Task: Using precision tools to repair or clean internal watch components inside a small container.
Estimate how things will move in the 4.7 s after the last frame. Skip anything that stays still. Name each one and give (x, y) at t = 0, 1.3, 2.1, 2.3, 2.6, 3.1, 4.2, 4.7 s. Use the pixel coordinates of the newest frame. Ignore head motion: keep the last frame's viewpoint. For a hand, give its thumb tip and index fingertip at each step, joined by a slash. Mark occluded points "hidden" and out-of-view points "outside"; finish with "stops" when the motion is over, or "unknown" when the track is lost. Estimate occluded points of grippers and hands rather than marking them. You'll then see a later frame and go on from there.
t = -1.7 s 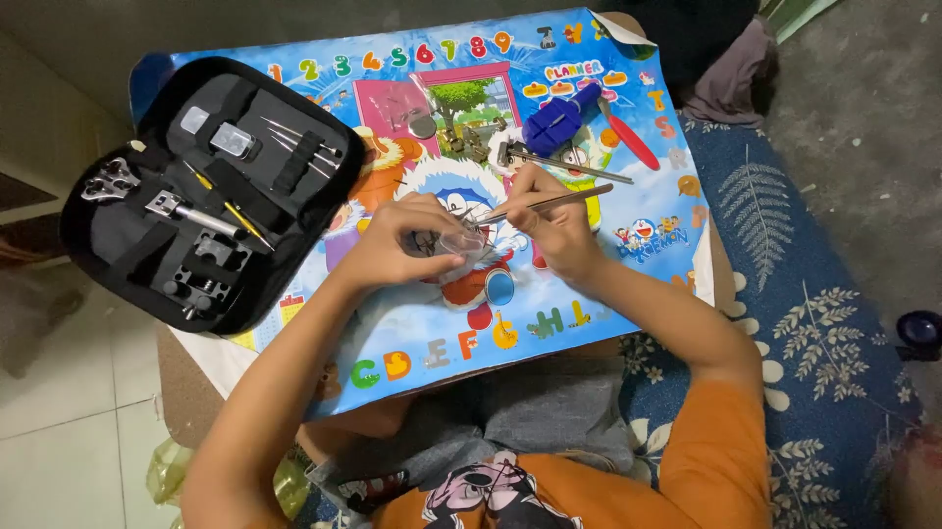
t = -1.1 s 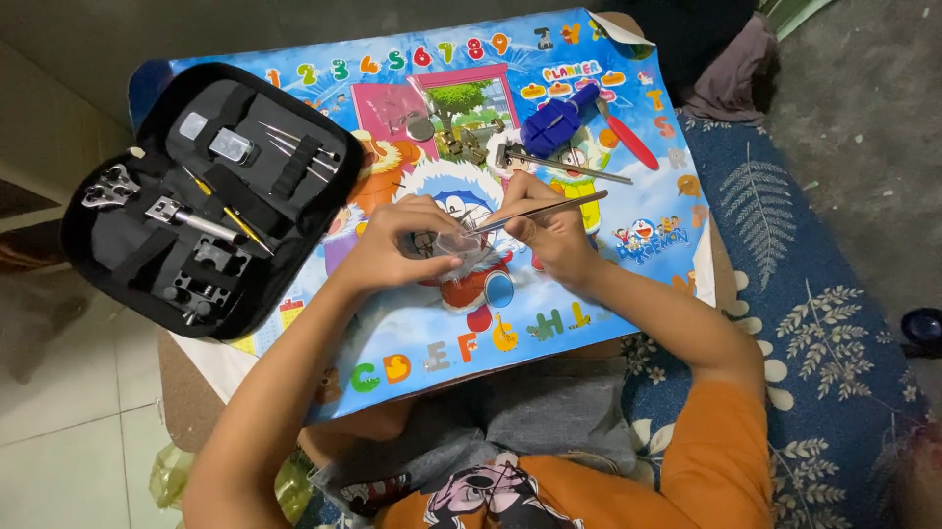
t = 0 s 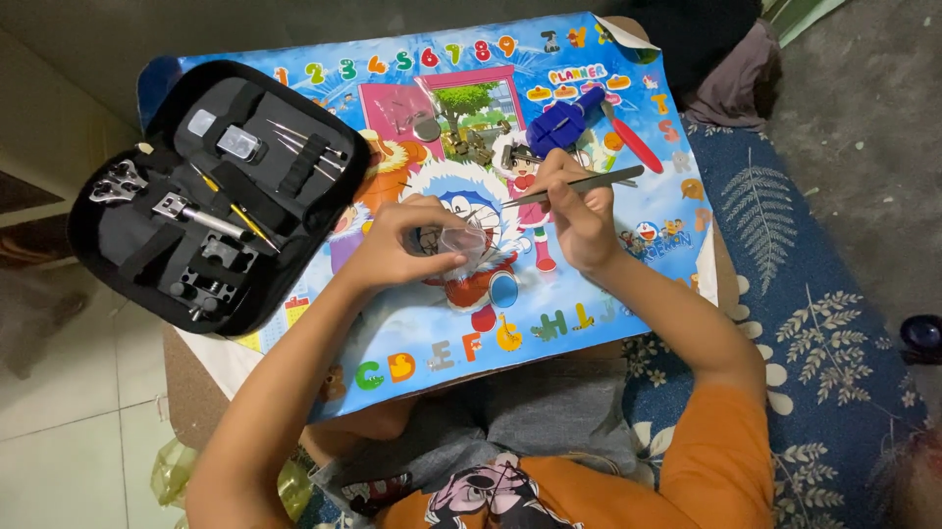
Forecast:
metal tweezers: (575, 187) (522, 227) (529, 222) (525, 232) (523, 232) (534, 202) (575, 212) (545, 230)
left hand: (466, 261)/(468, 237) (459, 250)/(465, 221) (458, 241)/(464, 213) (457, 240)/(462, 212) unknown
right hand: (555, 181)/(526, 204) (496, 237)/(492, 231) (493, 224)/(507, 227) (488, 229)/(502, 230) (489, 229)/(502, 236) (496, 219)/(506, 227) (540, 208)/(528, 226) (530, 232)/(569, 236)

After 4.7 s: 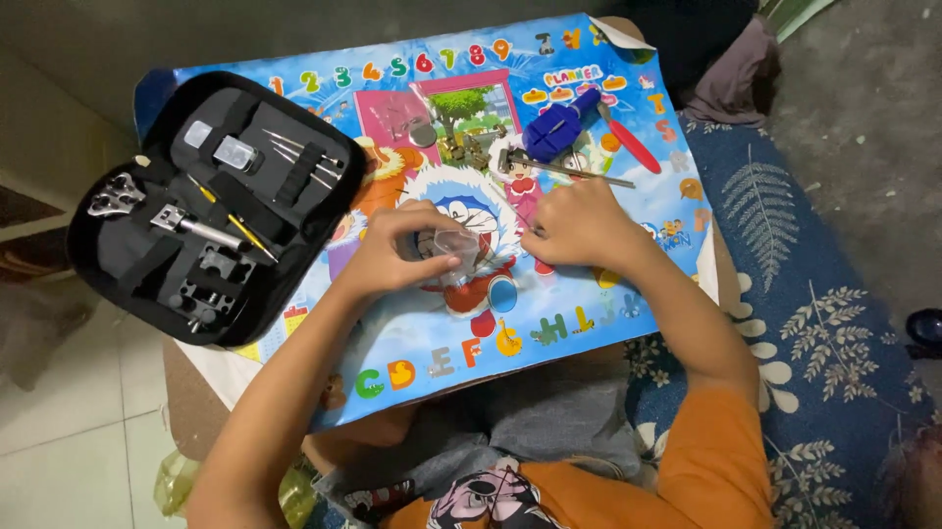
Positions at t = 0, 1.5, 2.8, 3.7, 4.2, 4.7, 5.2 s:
metal tweezers: (539, 231) (516, 206) stops
small clear plastic container: (455, 251) (433, 233) (434, 240) stops
left hand: (460, 262)/(465, 234) (440, 238)/(446, 216) (438, 243)/(446, 219) stops
right hand: (524, 233)/(563, 236) (445, 308)/(456, 260) (459, 265)/(463, 253) (479, 253)/(473, 259) (480, 254)/(465, 256) stops

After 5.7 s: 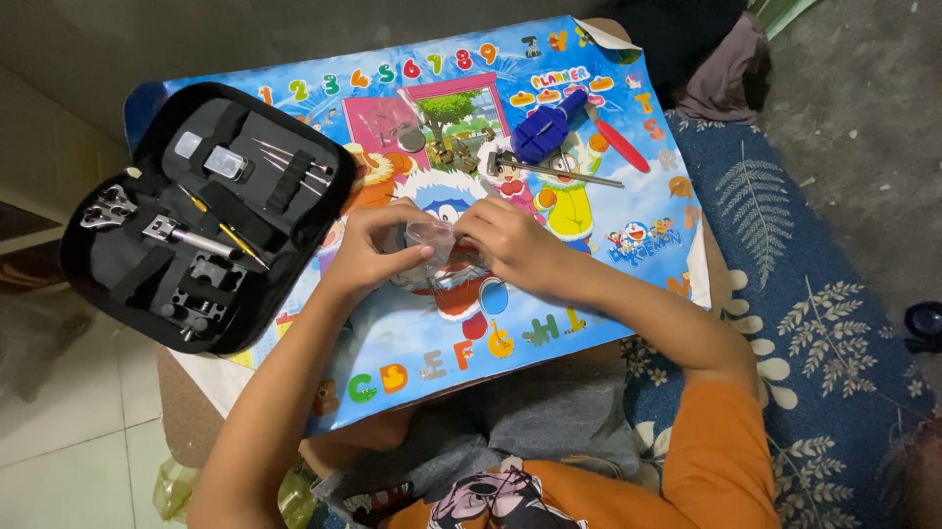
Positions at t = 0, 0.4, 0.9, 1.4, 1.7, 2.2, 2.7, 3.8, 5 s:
small clear plastic container: (430, 244) (430, 246) (438, 255) (449, 261) (451, 263) (451, 265) (452, 267) (453, 261) (456, 258)
left hand: (433, 250)/(440, 227) (433, 251)/(440, 227) (447, 267)/(449, 242) (451, 274)/(453, 248) (452, 275)/(456, 246) (453, 275)/(454, 249) (455, 275)/(455, 251) (458, 271)/(457, 249) (457, 266)/(459, 233)
right hand: (471, 233)/(456, 235) (469, 226)/(462, 228) (478, 209)/(474, 209) (460, 240)/(449, 239) (472, 246)/(457, 245) (464, 258)/(452, 254) (464, 263)/(449, 256) (448, 255)/(440, 247) (443, 236)/(428, 238)

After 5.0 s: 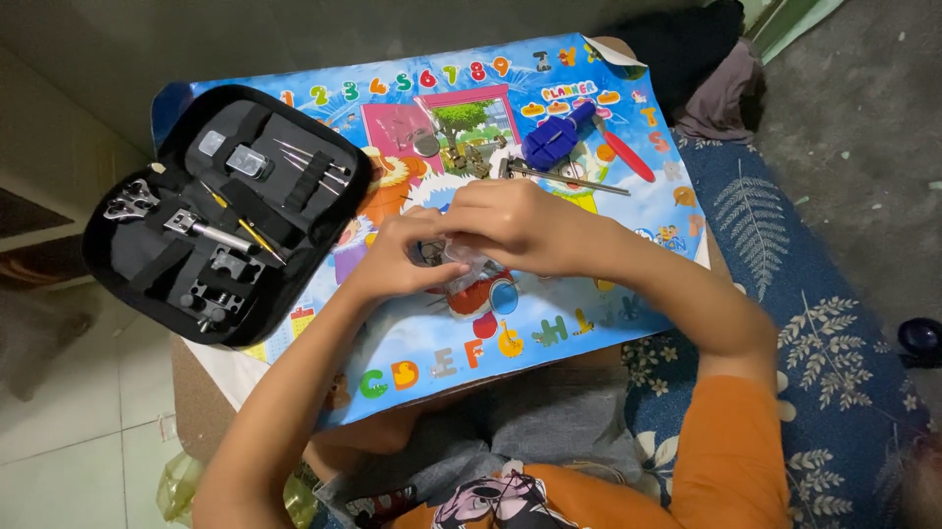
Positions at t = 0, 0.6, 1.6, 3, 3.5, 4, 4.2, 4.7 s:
metal tweezers: hidden hidden (506, 209) (509, 182) (514, 179) (515, 184) (517, 184) (509, 194)
small clear plastic container: (464, 260) (465, 259) (457, 256) (452, 255) (452, 255) (454, 256) (450, 255) (437, 244)
left hand: (465, 268)/(467, 236) (468, 269)/(468, 244) (459, 263)/(462, 238) (456, 265)/(459, 238) (456, 263)/(460, 239) (454, 266)/(459, 240) (455, 263)/(458, 239) (444, 251)/(446, 229)
right hand: (455, 235)/(439, 237) (456, 233)/(448, 235) (516, 221)/(521, 205) (506, 188)/(507, 184) (503, 198)/(506, 191) (498, 205)/(506, 204) (501, 200)/(507, 204) (483, 216)/(489, 213)

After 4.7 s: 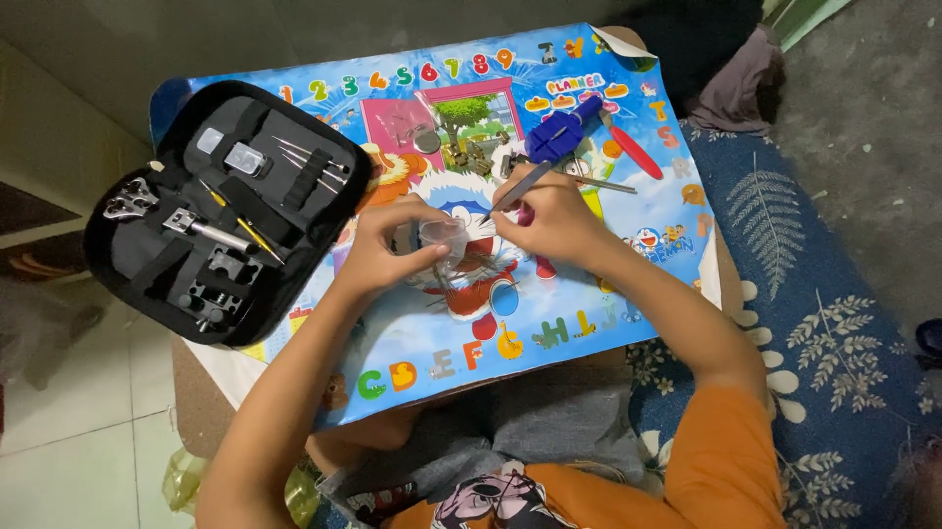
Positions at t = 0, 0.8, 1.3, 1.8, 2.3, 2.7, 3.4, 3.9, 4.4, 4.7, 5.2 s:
metal tweezers: (517, 191) (488, 209) (507, 202) (540, 218) (549, 197) (489, 219) (489, 202) (488, 201) (502, 198) (546, 213) (523, 222)
small clear plastic container: (443, 241) (435, 236) (441, 242) (454, 253) (434, 234) (426, 231) (429, 232) (434, 233) (434, 235) (441, 244) (445, 249)
right hand: (490, 213)/(495, 210) (462, 235)/(472, 230) (476, 215)/(479, 216) (489, 226)/(491, 222) (500, 213)/(503, 212) (467, 233)/(472, 228) (460, 220)/(476, 221) (458, 220)/(474, 222) (469, 206)/(471, 211) (494, 201)/(493, 197) (477, 223)/(474, 220)

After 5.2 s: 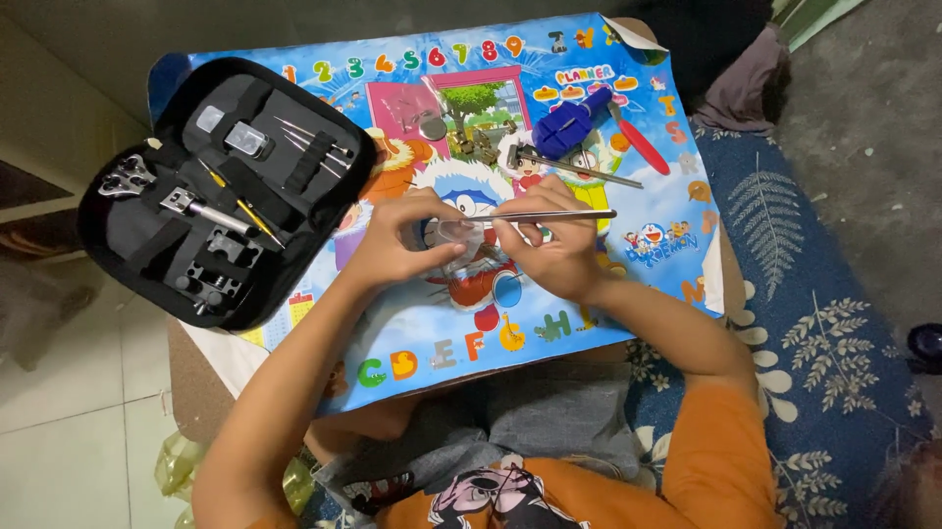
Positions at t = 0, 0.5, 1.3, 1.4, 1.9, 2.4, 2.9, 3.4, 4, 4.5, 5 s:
metal tweezers: (540, 216) (546, 212) (509, 238) (510, 236) (511, 233) (511, 230) (522, 198) (549, 185) (535, 186) (557, 173) (511, 220)
right hand: (494, 216)/(491, 213) (498, 214)/(496, 206) (480, 250)/(487, 246) (482, 249)/(486, 242) (485, 248)/(485, 244) (488, 242)/(483, 241) (495, 236)/(484, 231) (518, 216)/(510, 205) (505, 219)/(497, 210) (526, 207)/(516, 197) (491, 240)/(497, 233)

